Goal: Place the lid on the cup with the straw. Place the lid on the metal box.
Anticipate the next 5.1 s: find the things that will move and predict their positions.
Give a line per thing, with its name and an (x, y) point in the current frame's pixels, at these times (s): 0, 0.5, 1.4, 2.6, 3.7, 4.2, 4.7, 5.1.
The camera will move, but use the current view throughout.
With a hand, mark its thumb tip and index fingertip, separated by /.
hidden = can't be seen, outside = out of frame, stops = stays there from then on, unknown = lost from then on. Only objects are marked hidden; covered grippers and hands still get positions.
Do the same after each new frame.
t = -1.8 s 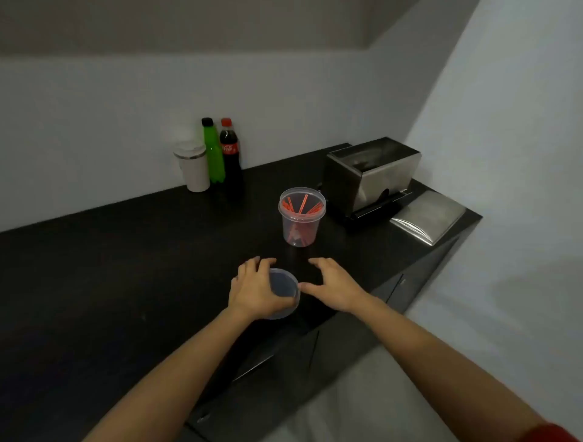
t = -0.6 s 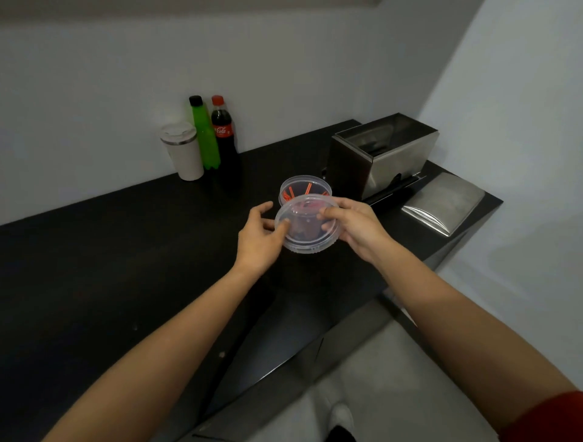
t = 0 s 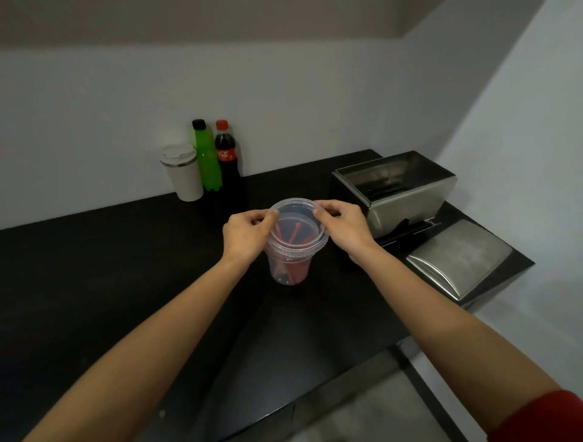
left hand: (275, 210)/(270, 207) (269, 209)/(264, 208) (272, 217)/(268, 215) (274, 213)/(269, 206) (408, 201)/(399, 167) (478, 246)/(462, 218) (454, 274)/(433, 242) (461, 287)/(423, 246)
right hand: (316, 209)/(314, 200) (307, 210)/(306, 201) (308, 216)/(305, 205) (307, 213)/(306, 203) (442, 205)/(438, 193) (489, 241)/(490, 224) (482, 238)/(484, 223) (482, 243)/(491, 233)

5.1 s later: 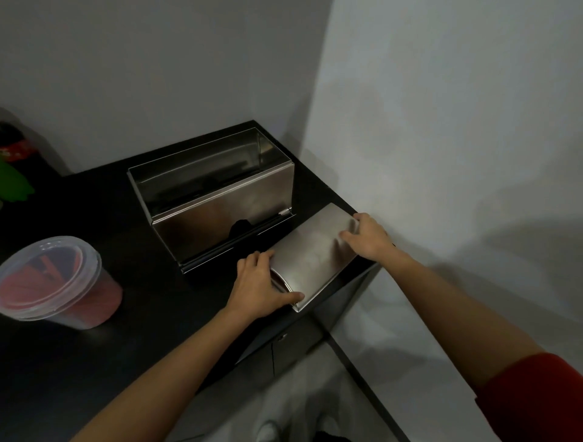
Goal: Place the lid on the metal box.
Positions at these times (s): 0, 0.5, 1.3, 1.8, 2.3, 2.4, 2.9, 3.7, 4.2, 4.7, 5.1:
curved stainless steel lid: (312, 255) (315, 253) (316, 251) (326, 259) (335, 256) (334, 250) (283, 215) (210, 158) (212, 163) (217, 167) (215, 168)
left hand: (302, 295)/(272, 246) (304, 301)/(272, 242) (293, 302)/(264, 241) (296, 289)/(264, 245) (297, 265)/(251, 238) (299, 260)/(249, 231) (233, 224)/(172, 201) (137, 154)/(135, 164) (143, 157)/(144, 169) (145, 158)/(142, 170) (147, 162)/(146, 174)
right hand: (338, 233)/(355, 217) (338, 223)/(361, 220) (331, 221)/(343, 228) (355, 232)/(352, 225) (382, 227)/(380, 231) (382, 219)/(378, 226) (338, 175)/(345, 160) (250, 120)/(263, 116) (251, 127)/(264, 123) (254, 133)/(265, 132) (254, 134)/(265, 133)

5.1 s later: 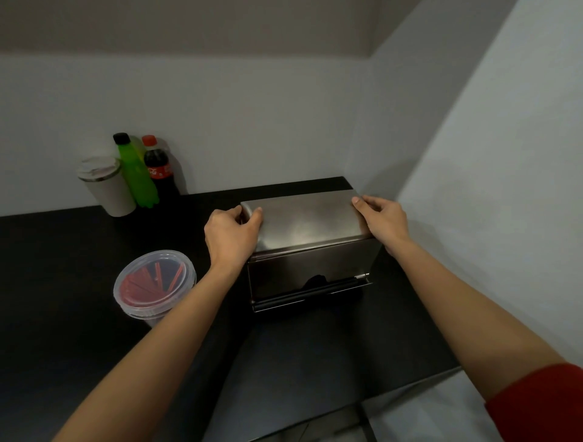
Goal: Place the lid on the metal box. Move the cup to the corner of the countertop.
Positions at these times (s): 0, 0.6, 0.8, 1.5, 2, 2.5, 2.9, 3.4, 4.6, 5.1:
clear round plastic lid: (154, 282) (154, 282) (154, 282) (154, 282) (154, 282) (154, 282) (151, 282) (157, 273) (179, 205) (194, 185)
clear plastic cup with red straws: (159, 297) (159, 297) (159, 297) (159, 297) (159, 297) (159, 297) (165, 301) (170, 294) (186, 224) (200, 204)
left hand: (257, 206)/(252, 215) (255, 211)/(234, 204) (255, 212)/(233, 203) (255, 230)/(229, 210) (242, 254)/(220, 227) (173, 282)/(153, 231) (163, 328)/(125, 249) (170, 313)/(133, 253) (188, 233)/(175, 212) (195, 220)/(183, 202)
right hand: (353, 198)/(360, 197) (353, 199)/(362, 195) (354, 200)/(362, 195) (339, 213)/(348, 193) (288, 234)/(290, 216) (172, 247)/(178, 224) (173, 269)/(200, 244) (175, 272)/(187, 257) (171, 227)/(199, 211) (185, 210)/(213, 197)

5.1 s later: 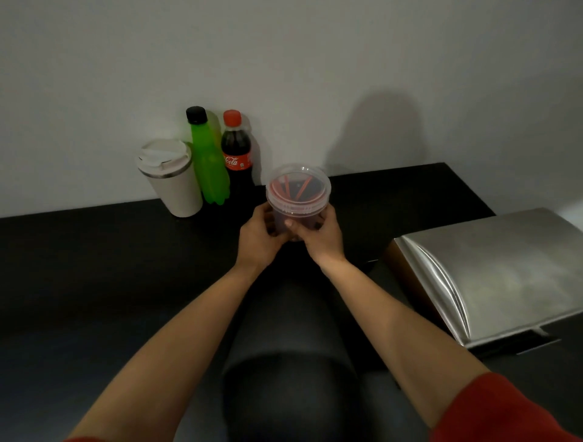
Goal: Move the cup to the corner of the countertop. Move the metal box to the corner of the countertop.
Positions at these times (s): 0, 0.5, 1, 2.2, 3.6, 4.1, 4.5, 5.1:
clear round plastic lid: (299, 187) (296, 163) (298, 158) stops
clear plastic cup with red straws: (298, 209) (296, 182) (297, 176) stops
curved stainless steel lid: (501, 273) (501, 273) (501, 273) (501, 273) (501, 273) (501, 273) (501, 273) (494, 253)
stainless steel dispenser box: (478, 301) (478, 301) (478, 301) (478, 301) (478, 301) (478, 301) (482, 292) (469, 284)
left hand: (295, 232)/(273, 204) (292, 207)/(272, 185) (293, 200)/(275, 179) (293, 201)/(276, 177) (454, 307)/(409, 242) (531, 402)/(457, 314) (472, 389)/(432, 315) (463, 381)/(407, 298)
right hand: (285, 221)/(313, 199) (285, 203)/(307, 183) (289, 198)/(311, 175) (283, 194)/(309, 175) (438, 228)/(475, 184) outside (539, 358)/outside (518, 353)/(560, 290)

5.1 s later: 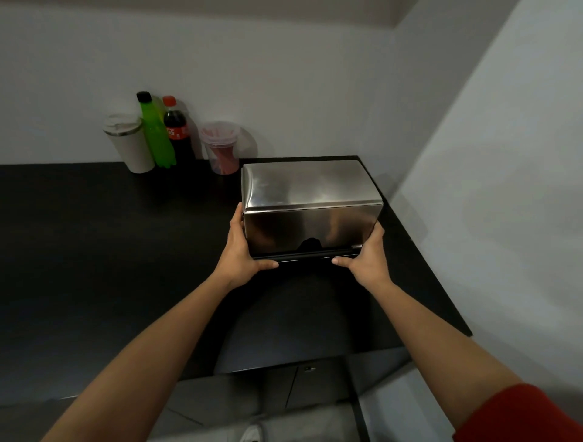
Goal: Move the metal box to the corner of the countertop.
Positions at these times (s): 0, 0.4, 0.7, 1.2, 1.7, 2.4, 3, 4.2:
curved stainless steel lid: (311, 184) (310, 179) (307, 168) (305, 150) (300, 142) (294, 130) (293, 126) (292, 124)
stainless steel dispenser box: (311, 215) (309, 209) (308, 197) (305, 178) (301, 168) (295, 155) (294, 150) (293, 147)
left hand: (278, 265)/(240, 202) (278, 256)/(243, 196) (278, 240)/(244, 184) (276, 215)/(246, 166) (274, 202)/(245, 158) (270, 188)/(246, 155) (269, 181)/(245, 151) (268, 179)/(246, 149)
right hand: (331, 259)/(366, 217) (330, 251)/(362, 213) (326, 236)/(357, 200) (321, 213)/(349, 182) (315, 203)/(344, 174) (309, 186)/(338, 161) (307, 181)/(334, 159) (306, 179)/(331, 160)

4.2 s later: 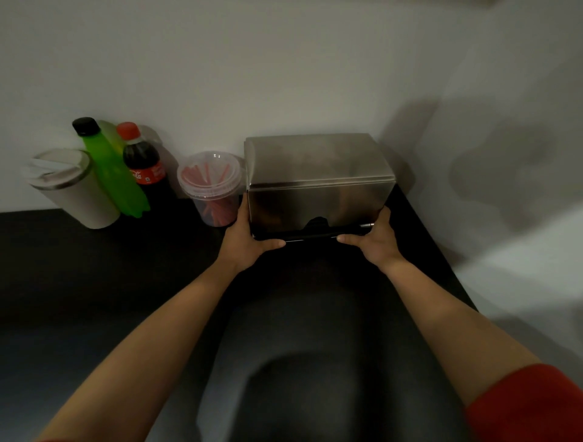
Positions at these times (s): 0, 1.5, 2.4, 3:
left hand: (283, 242)/(249, 193) (251, 230)/(233, 213) (198, 178)/(181, 172) (195, 177)/(182, 169)
right hand: (337, 237)/(370, 205) (298, 250)/(312, 226) (205, 201)/(228, 185) (200, 189)/(217, 174)

